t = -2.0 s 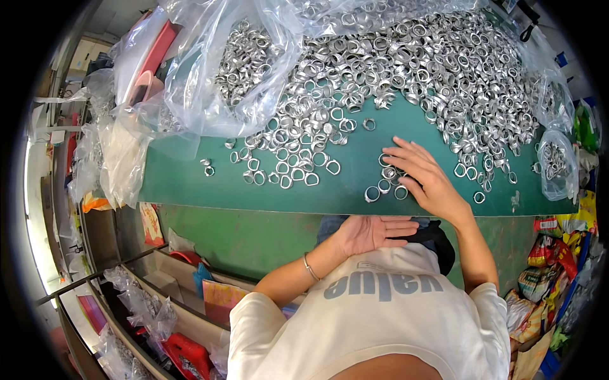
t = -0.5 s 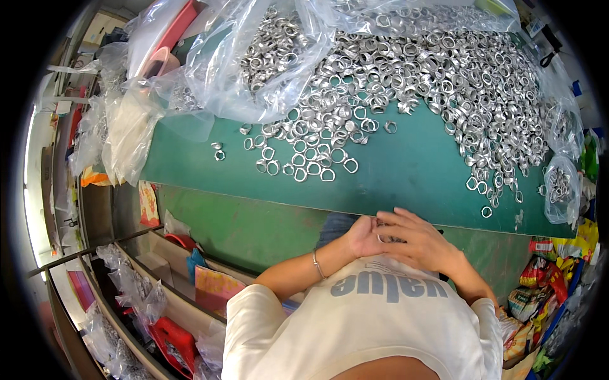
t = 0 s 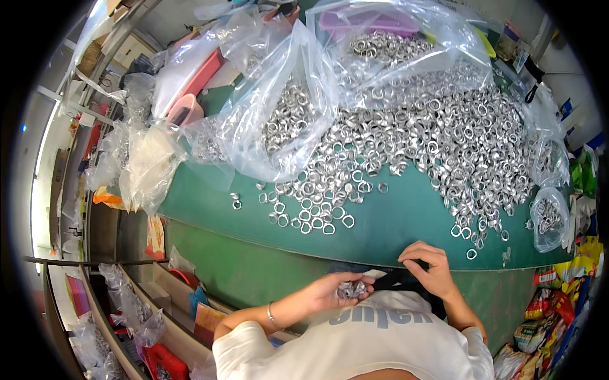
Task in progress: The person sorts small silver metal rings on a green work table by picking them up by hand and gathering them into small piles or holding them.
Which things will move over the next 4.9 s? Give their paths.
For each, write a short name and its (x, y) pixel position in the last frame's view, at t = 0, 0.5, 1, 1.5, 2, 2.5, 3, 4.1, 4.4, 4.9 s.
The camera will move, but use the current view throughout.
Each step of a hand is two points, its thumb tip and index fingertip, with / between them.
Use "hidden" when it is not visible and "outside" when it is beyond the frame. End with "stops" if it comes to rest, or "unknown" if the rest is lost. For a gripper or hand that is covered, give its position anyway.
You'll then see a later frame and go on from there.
small handful of silver rings: (351, 290) (373, 50) hidden hidden hidden hidden hidden hidden hidden hidden
left hand: (359, 271)/(370, 280) (354, 35)/(359, 35) (391, 180)/(396, 155) (379, 200)/(396, 181) (370, 191)/(373, 177) (374, 179)/(391, 161) (370, 175)/(384, 158) (392, 243)/(402, 219) (390, 247)/(404, 224) (398, 254)/(407, 238)
right hand: (403, 264)/(402, 261) (406, 257)/(404, 254) (447, 202)/(465, 181) (397, 228)/(402, 205) (454, 213)/(459, 200) (424, 200)/(427, 194) (431, 216)/(433, 210) (418, 211)/(418, 205) (411, 219)/(410, 208) (405, 195)/(397, 178)

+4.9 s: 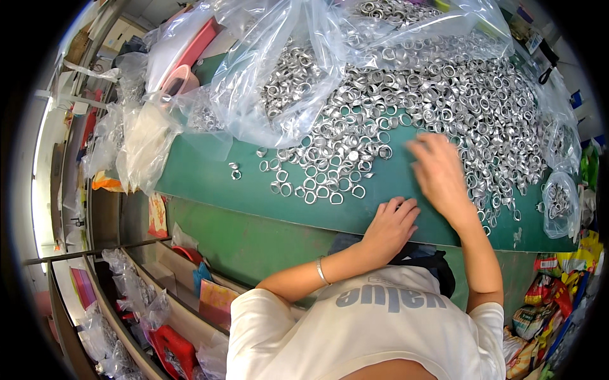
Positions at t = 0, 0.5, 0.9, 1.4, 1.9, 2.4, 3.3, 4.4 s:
left hand: (409, 227)/(419, 211) (397, 229)/(410, 212) (398, 229)/(406, 216) (397, 217)/(401, 202) (366, 206)/(365, 187) (369, 210)/(371, 192) (328, 193)/(324, 186) (334, 181)/(333, 173)
right hand: (418, 164)/(411, 146) (394, 167)/(392, 155) (425, 157)/(422, 146) (409, 185)/(403, 173) (388, 160)/(385, 150) (381, 158)/(376, 146) (393, 171)/(388, 155) (362, 170)/(352, 160)

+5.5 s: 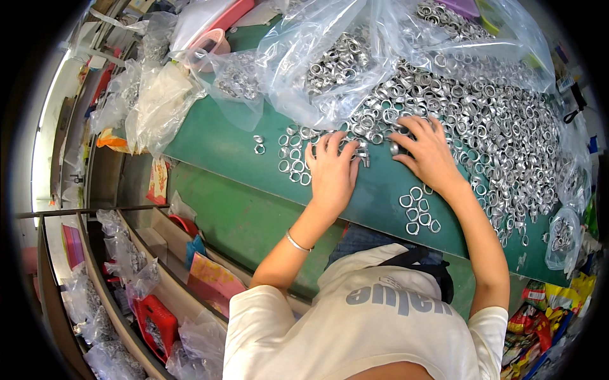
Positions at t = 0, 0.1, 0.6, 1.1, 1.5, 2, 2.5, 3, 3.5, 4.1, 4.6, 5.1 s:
bunch of silver rings: (418, 210) (418, 210) (418, 210) (418, 210) (418, 210) (418, 210) (418, 210) (418, 210) (413, 206) (414, 229) (389, 253) (388, 250)
left hand: (356, 159)/(354, 144) (344, 156)/(344, 144) (335, 147)/(339, 139) (353, 166)/(355, 157) (334, 168)/(334, 159) (356, 179)/(358, 161) (325, 160)/(324, 138) (383, 195)/(390, 184) (393, 234)/(400, 224) (406, 218)/(431, 228) (399, 230)/(419, 235) (388, 235)/(397, 241)
right hand: (399, 158)/(393, 137) (411, 155)/(410, 136) (376, 147)/(363, 125) (422, 136)/(420, 123) (392, 146)/(396, 131) (374, 156)/(360, 140) (365, 144)/(349, 131) (415, 155)/(408, 148) (422, 221)/(417, 189) (413, 257)/(417, 228) (389, 240)/(384, 211) (407, 276)/(403, 265)

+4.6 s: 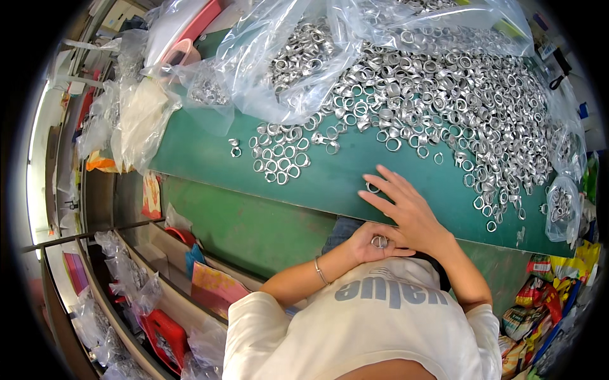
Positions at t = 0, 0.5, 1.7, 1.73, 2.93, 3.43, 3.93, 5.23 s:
bunch of silver rings: (380, 242) (379, 240) (381, 236) (381, 236) (377, 237) (345, 255) (311, 229) (336, 245)
left hand: (388, 217)/(410, 221) (378, 224)/(388, 229) (378, 213)/(398, 225) (379, 215)/(397, 225) (377, 216)/(391, 221) (360, 239)/(369, 242) (313, 209)/(323, 208) (336, 217)/(352, 222)
right hand: (376, 229)/(367, 200) (400, 264)/(394, 254) (404, 201)/(404, 183) (406, 186)/(405, 169) (400, 251)/(391, 226) (394, 226)/(389, 208) (302, 212)/(289, 178) (378, 210)/(364, 194)

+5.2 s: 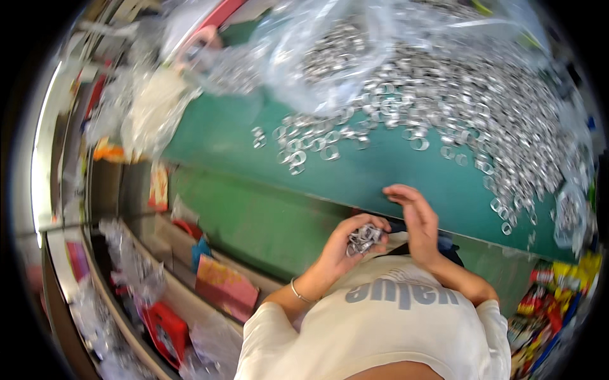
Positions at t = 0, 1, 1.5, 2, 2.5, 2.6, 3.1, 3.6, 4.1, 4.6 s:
bunch of silver rings: (364, 239) (443, 186) (425, 180) (407, 157) (411, 163) (418, 164) (478, 189) (561, 204) hidden hidden
left hand: (360, 213)/(375, 218) (434, 158)/(433, 136) (419, 153)/(432, 150) (395, 135)/(410, 129) (408, 135)/(414, 138) (416, 137)/(422, 142) (490, 171)/(492, 181) (572, 187)/(563, 189) (503, 192)/(512, 184) (410, 155)/(417, 118)
right hand: (404, 205)/(390, 190) (452, 167)/(444, 159) (458, 180)/(450, 163) (455, 170)/(442, 157) (452, 164)/(440, 152) (456, 166)/(448, 153) (525, 217)/(534, 208) (538, 244)/(544, 237) (526, 219)/(528, 212) (468, 179)/(479, 152)

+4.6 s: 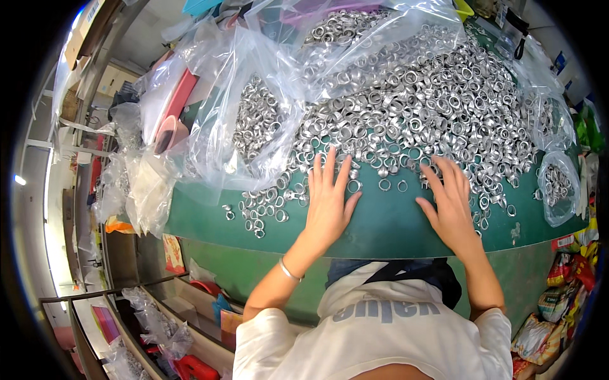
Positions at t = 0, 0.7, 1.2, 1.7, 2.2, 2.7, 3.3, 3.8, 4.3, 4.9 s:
silver ring: hidden hidden hidden hidden hidden (377, 194) (377, 201) (377, 207) (390, 209) (390, 210)
left hand: (357, 194)/(351, 159) (335, 196)/(347, 190) (346, 184)/(346, 166) (359, 201)/(362, 184) (386, 231)/(390, 213) (362, 227)/(361, 204) (311, 207)/(311, 189) (336, 219)/(339, 199) (349, 222)/(357, 207) (347, 218)/(351, 201)
right hand: (420, 200)/(424, 171) (416, 193)/(417, 184) (418, 189)/(415, 180) (401, 192)/(397, 184) (391, 187)/(388, 179) (394, 211)/(393, 197) (362, 194)/(358, 187) (390, 232)/(381, 210) (391, 252)/(384, 228) (451, 168)/(456, 150)

